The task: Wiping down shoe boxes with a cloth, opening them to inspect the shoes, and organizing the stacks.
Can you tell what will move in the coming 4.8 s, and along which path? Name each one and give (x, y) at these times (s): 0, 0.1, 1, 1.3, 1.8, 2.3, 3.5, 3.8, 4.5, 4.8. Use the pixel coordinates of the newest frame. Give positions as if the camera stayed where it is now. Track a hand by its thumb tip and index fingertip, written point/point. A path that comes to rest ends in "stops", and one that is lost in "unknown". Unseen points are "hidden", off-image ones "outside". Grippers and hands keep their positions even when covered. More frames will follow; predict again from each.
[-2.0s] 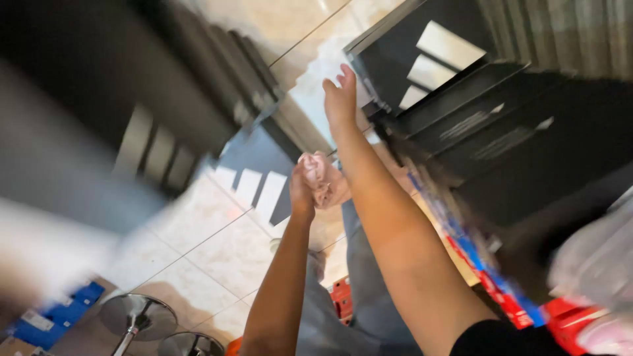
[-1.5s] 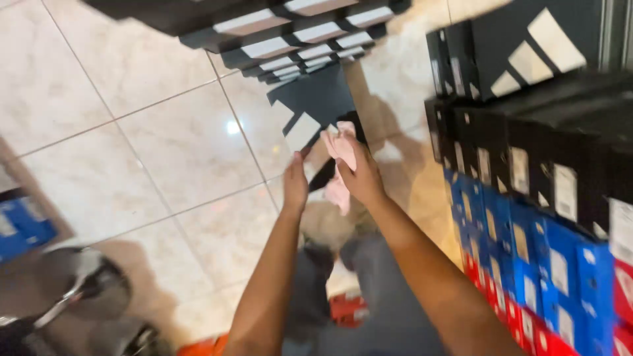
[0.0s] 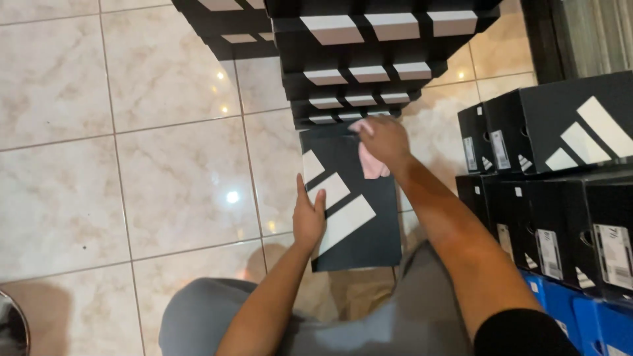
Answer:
pink cloth: (371, 153) (366, 151) (378, 147) (379, 164) (391, 224) (362, 233) (313, 161) (324, 190) (370, 222) (437, 162)
black Adidas shoe box: (351, 200) (350, 199) (354, 195) (352, 187) (354, 181) (355, 178) (357, 184) (358, 184) (372, 194) (386, 193)
left hand: (322, 188)/(299, 174) (319, 187)/(300, 173) (328, 178)/(301, 160) (324, 175)/(299, 158) (329, 170)/(304, 153) (328, 171)/(302, 155) (299, 149)/(293, 147) (320, 183)/(318, 177) (372, 198)/(370, 190) (443, 176)/(444, 150)
right hand: (352, 129)/(352, 127) (357, 148)/(355, 141) (366, 172)/(372, 145) (365, 146)/(387, 139) (415, 224)/(397, 225) (372, 222)/(359, 224) (357, 213)/(395, 172) (360, 214)/(401, 176) (448, 166)/(422, 167) (467, 188)/(459, 168)

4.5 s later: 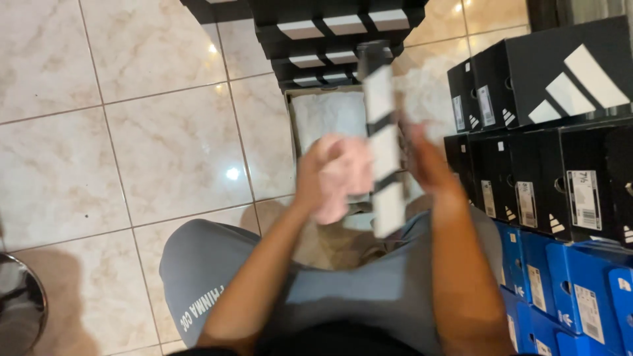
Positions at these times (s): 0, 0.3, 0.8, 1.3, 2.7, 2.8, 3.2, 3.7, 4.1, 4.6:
pink cloth: (343, 176) (411, 118) (412, 83) (390, 76) (423, 86) (429, 105) (291, 158) (238, 172) (267, 181) (257, 188)
black Adidas shoe box: (351, 153) (367, 154) (368, 154) (368, 153) (366, 149) (369, 149) (337, 148) (317, 159) (334, 146) (317, 160)
left hand: (345, 152)/(344, 145) (417, 132)/(418, 105) (430, 91)/(424, 72) (403, 78)/(392, 61) (445, 99)/(443, 77) (454, 126)/(456, 103) (306, 119)/(307, 140) (272, 152)/(262, 147) (276, 150)/(261, 141) (268, 149)/(273, 160)
right hand: (418, 119)/(400, 125) (442, 144)/(438, 126) (459, 147)/(446, 143) (457, 153)/(439, 145) (473, 139)/(456, 142) (471, 139)/(453, 140) (357, 161)/(360, 129) (337, 186)/(320, 150) (362, 137)/(403, 116) (355, 149)/(379, 138)

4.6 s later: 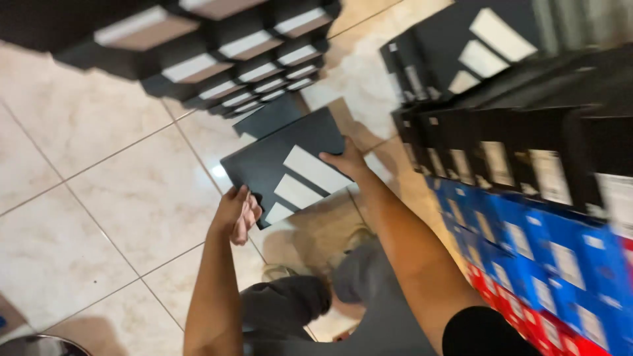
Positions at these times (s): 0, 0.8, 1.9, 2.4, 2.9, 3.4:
pink cloth: (246, 218) (390, 152) (481, 59) (402, 118) (314, 222) (323, 166)
black Adidas shoe box: (289, 166) (433, 70) (500, 47) (508, 28) stops
left hand: (244, 183)/(251, 187) (387, 97)/(381, 110) (491, 13)/(463, 32) (398, 85)/(397, 95) (282, 205)/(283, 206) (264, 165)/(255, 154)
right hand: (319, 152)/(337, 132) outside outside outside (317, 208)/(317, 172) (325, 171)/(327, 149)

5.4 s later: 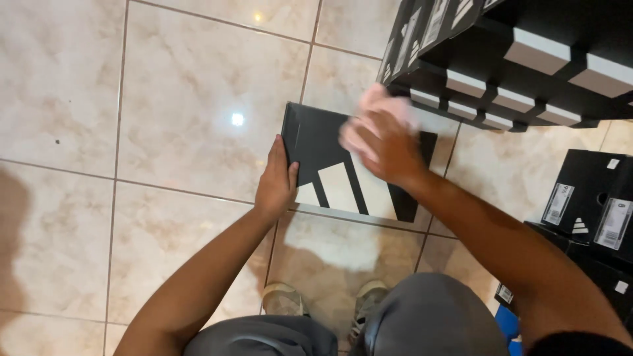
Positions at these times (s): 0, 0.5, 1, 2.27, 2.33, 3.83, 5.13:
pink cloth: (376, 119) (376, 115) (314, 156) (407, 184) (421, 170) (367, 115) (352, 233)
black Adidas shoe box: (354, 163) (351, 162) (354, 158) (358, 159) (352, 159) (308, 162) (305, 154)
left hand: (296, 163)/(281, 135) (291, 159)/(293, 133) (281, 155)/(281, 130) (288, 151)/(282, 125) (287, 152)/(281, 125) (275, 167)/(261, 149) (303, 199)/(297, 196)
right hand: (361, 146)/(354, 122) (373, 109)/(377, 114) (309, 200)/(292, 177) (404, 192)/(401, 180) (417, 177)/(427, 161) (356, 121)/(371, 109) (346, 225)/(345, 221)

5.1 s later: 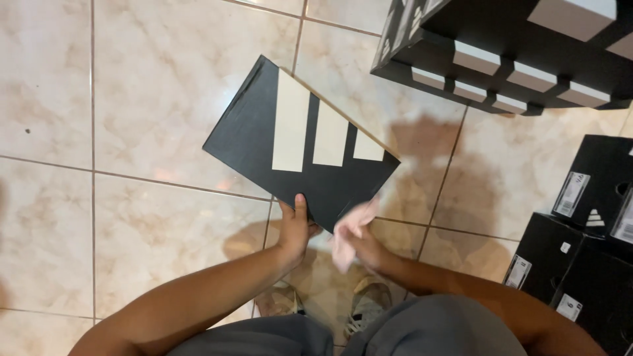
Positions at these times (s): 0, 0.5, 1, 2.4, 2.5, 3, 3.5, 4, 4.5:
pink cloth: (352, 229) (395, 163) (206, 174) (193, 187) (205, 240) (450, 193) (423, 201) (385, 158) (403, 210)
black Adidas shoe box: (301, 144) (327, 159) (266, 184) (254, 179) (254, 179) (325, 157) (309, 181) (295, 192) (290, 210)
left hand: (298, 195)/(292, 190) (306, 194)/(297, 182) (139, 155)/(158, 124) (126, 154)/(133, 130) (126, 151)/(135, 127) (316, 194)/(319, 157) (277, 209)/(302, 196) (238, 237)/(237, 238) (225, 245)/(221, 237)
right hand: (345, 221)/(344, 216) (378, 148)/(374, 153) (207, 236)/(190, 197) (188, 224)/(190, 194) (215, 261)/(214, 237) (404, 164)/(422, 134) (372, 186)/(389, 190) (345, 157)/(354, 137) (372, 205)/(372, 188)

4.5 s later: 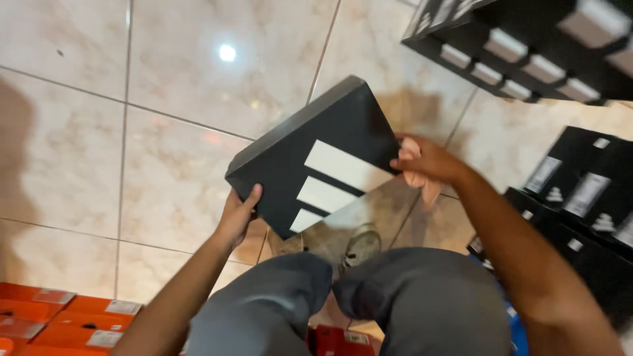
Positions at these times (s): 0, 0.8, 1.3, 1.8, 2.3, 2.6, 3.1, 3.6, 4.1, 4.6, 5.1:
pink cloth: (417, 170) hidden outside outside outside outside outside hidden hidden hidden hidden
black Adidas shoe box: (316, 160) hidden outside outside outside outside outside stops

